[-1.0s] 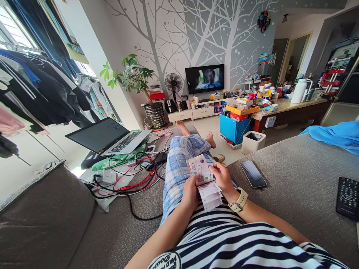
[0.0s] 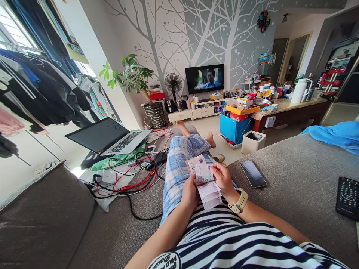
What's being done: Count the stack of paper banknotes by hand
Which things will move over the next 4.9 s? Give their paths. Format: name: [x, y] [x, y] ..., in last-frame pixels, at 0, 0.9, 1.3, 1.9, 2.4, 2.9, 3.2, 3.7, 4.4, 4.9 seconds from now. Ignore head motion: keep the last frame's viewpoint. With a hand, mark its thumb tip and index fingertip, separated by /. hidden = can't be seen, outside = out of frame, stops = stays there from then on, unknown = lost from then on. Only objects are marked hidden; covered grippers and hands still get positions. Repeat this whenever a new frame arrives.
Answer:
right hand: [211, 167]/[212, 174] [210, 167]/[210, 173] [211, 167]/[209, 174] [210, 166]/[214, 164] [211, 165]/[212, 171] [212, 166]/[212, 172] [212, 167]/[212, 173] [211, 167]/[211, 173] [209, 168]/[209, 173] [210, 166]/[212, 169]

